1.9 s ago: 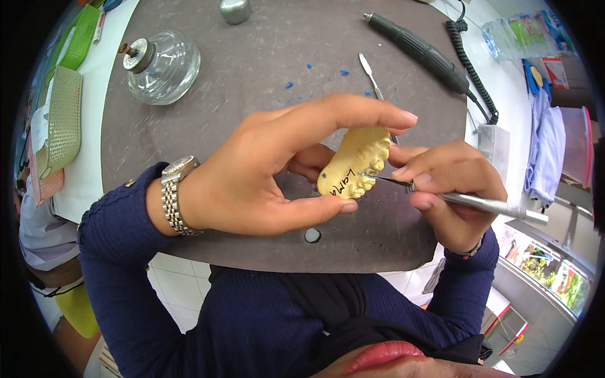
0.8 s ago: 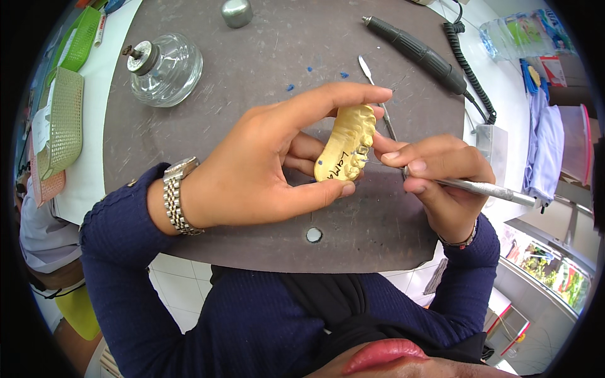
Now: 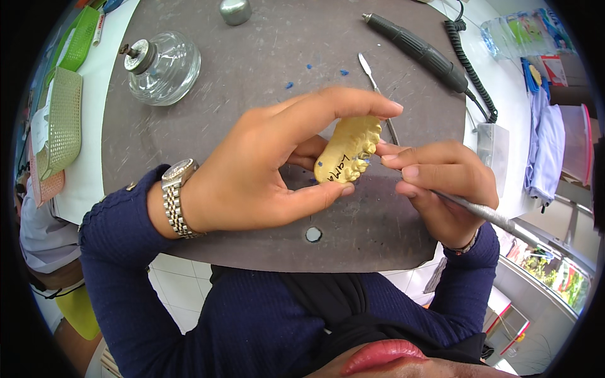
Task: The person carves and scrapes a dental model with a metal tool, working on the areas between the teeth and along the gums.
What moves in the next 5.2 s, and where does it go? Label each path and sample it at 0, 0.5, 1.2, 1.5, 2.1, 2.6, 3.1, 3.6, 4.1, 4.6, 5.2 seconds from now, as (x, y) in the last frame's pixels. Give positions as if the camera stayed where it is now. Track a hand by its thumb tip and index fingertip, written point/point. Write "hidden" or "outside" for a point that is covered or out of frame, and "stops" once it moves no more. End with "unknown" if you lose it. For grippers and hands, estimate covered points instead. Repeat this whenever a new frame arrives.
silver craft knife: (473, 207) (455, 194) (462, 208) (457, 227) (453, 178) (477, 201) (459, 223) (466, 204) (456, 191) (450, 200) (451, 196)
left hand: (335, 184)/(383, 99) (335, 188)/(383, 93) (337, 192)/(385, 94) (342, 201)/(386, 96) (342, 201)/(387, 100) (341, 189)/(385, 86) (336, 187)/(380, 92) (336, 194)/(381, 96) (338, 195)/(383, 93) (339, 193)/(382, 87) (338, 191)/(380, 84)
right hand: (386, 190)/(401, 176) (387, 192)/(400, 175) (390, 194)/(402, 178) (387, 202)/(398, 186) (397, 190)/(412, 169) (397, 197)/(419, 180) (389, 195)/(396, 180) (391, 197)/(400, 180) (392, 188)/(411, 172) (386, 196)/(397, 181) (385, 191)/(402, 173)

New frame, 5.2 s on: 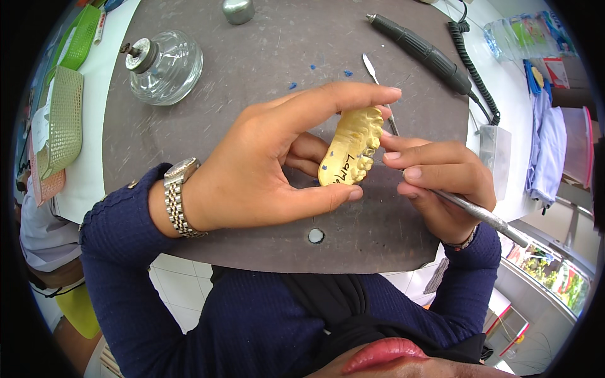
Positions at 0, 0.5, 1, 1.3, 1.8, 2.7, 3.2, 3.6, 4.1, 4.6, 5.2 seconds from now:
silver craft knife: (454, 198) (473, 202) (458, 177) (459, 177) (456, 170) (457, 172) (456, 174) (456, 176) (458, 179) (455, 173) (451, 150)
right hand: (388, 193)/(405, 175) (388, 191)/(410, 172) (403, 180)/(423, 161) (400, 176)/(416, 161) (407, 173)/(419, 158) (409, 173)/(423, 158) (405, 177)/(421, 159) (404, 178)/(421, 161) (409, 186)/(423, 163) (407, 181)/(421, 155) (418, 160)/(426, 135)

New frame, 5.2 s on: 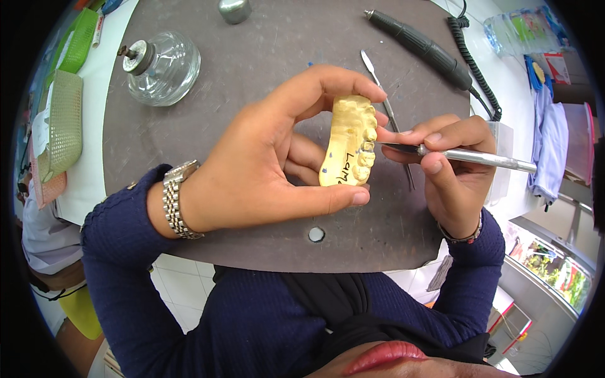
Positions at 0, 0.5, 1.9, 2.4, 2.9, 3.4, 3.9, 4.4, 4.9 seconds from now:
yellow dental model: (351, 142) (354, 148) (352, 153) (350, 153) (348, 149) (343, 144) (350, 138) (340, 99) (359, 87)
silver craft knife: (458, 154) (463, 160) (462, 157) (460, 161) (458, 156) (453, 149) (459, 143) (466, 145) (378, 164)
left hand: (347, 194)/(376, 83) (349, 202)/(374, 84) (342, 198)/(373, 79) (341, 200)/(370, 82) (337, 194)/(369, 77) (339, 193)/(369, 72) (351, 190)/(375, 79) (351, 144)/(373, 60) (364, 125)/(387, 55)
right hand: (425, 165)/(433, 138) (410, 167)/(430, 150) (413, 166)/(429, 150) (408, 169)/(425, 157) (407, 166)/(426, 151) (404, 160)/(420, 147) (407, 154)/(419, 140) (427, 87)/(431, 86) (501, 236)/(504, 223)

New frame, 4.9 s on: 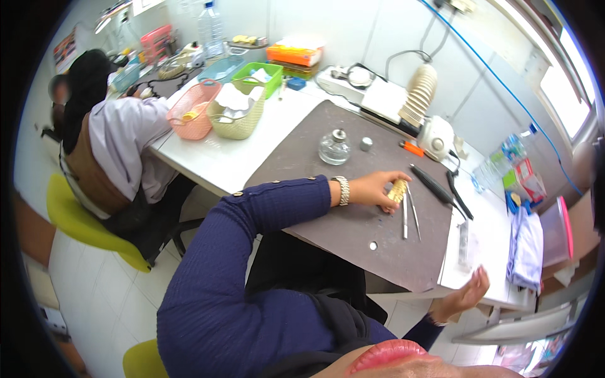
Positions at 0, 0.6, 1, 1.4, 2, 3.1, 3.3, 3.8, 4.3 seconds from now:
left hand: (395, 207)/(410, 181) (392, 204)/(406, 179) (389, 205)/(404, 180) (389, 203)/(402, 177) (386, 199)/(400, 174) (387, 200)/(402, 176) (387, 199)/(401, 175) (389, 196)/(399, 171) (387, 200)/(398, 171)
right hand: (474, 278)/(475, 271) (378, 241)/(386, 230) (382, 245)/(390, 235) (370, 263)/(379, 253) (364, 250)/(372, 241) (360, 262)/(365, 253) (355, 264)/(360, 255) (346, 253)/(352, 244) (338, 278)/(340, 267)

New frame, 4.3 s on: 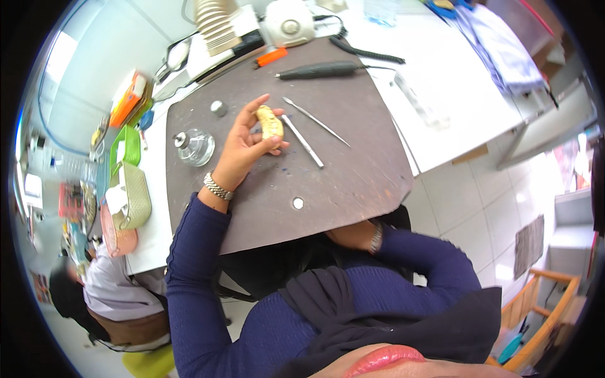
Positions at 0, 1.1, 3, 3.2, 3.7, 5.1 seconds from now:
yellow dental model: (270, 124) (275, 124) (276, 133) stops
silver craft knife: (302, 141) (303, 142) (306, 95) (309, 100) (303, 106) (304, 103)
left hand: (279, 138)/(268, 96) (287, 144)/(271, 96) (293, 164)/(272, 100) stops
right hand: (328, 226)/(322, 215) (319, 141)/(307, 128) (309, 120)/(310, 105) (307, 123)/(309, 109) (304, 126)/(305, 115) (304, 124)/(308, 115)

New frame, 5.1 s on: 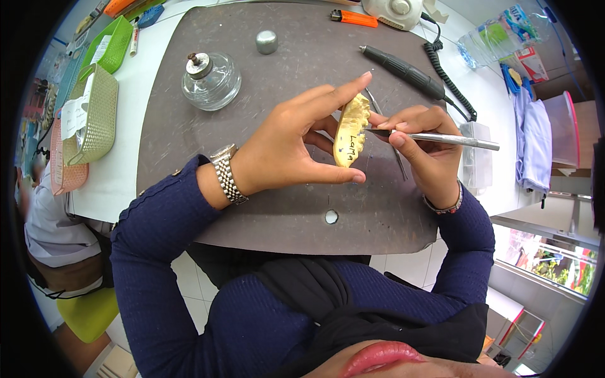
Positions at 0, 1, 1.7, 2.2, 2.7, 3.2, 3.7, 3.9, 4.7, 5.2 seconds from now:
silver craft knife: (434, 137) (433, 143) (430, 147) (432, 146) (433, 147) (437, 154) (437, 170) (442, 163) (434, 166) (431, 169)
left hand: (356, 179)/(370, 74) (356, 184)/(370, 79) (353, 179)/(374, 88) (355, 179)/(375, 89) (354, 178)/(376, 89) (350, 173)/(371, 85) (349, 180)/(369, 88) (350, 181)/(368, 88) (350, 185)/(363, 93) (357, 178)/(369, 88)
right hand: (391, 139)/(402, 133) (388, 144)/(396, 140) (383, 145)/(393, 139) (384, 144)/(393, 138) (387, 143)/(395, 137) (386, 146)/(398, 141) (384, 152)/(394, 149) (387, 151)/(400, 145) (385, 151)/(398, 144) (380, 151)/(395, 145)

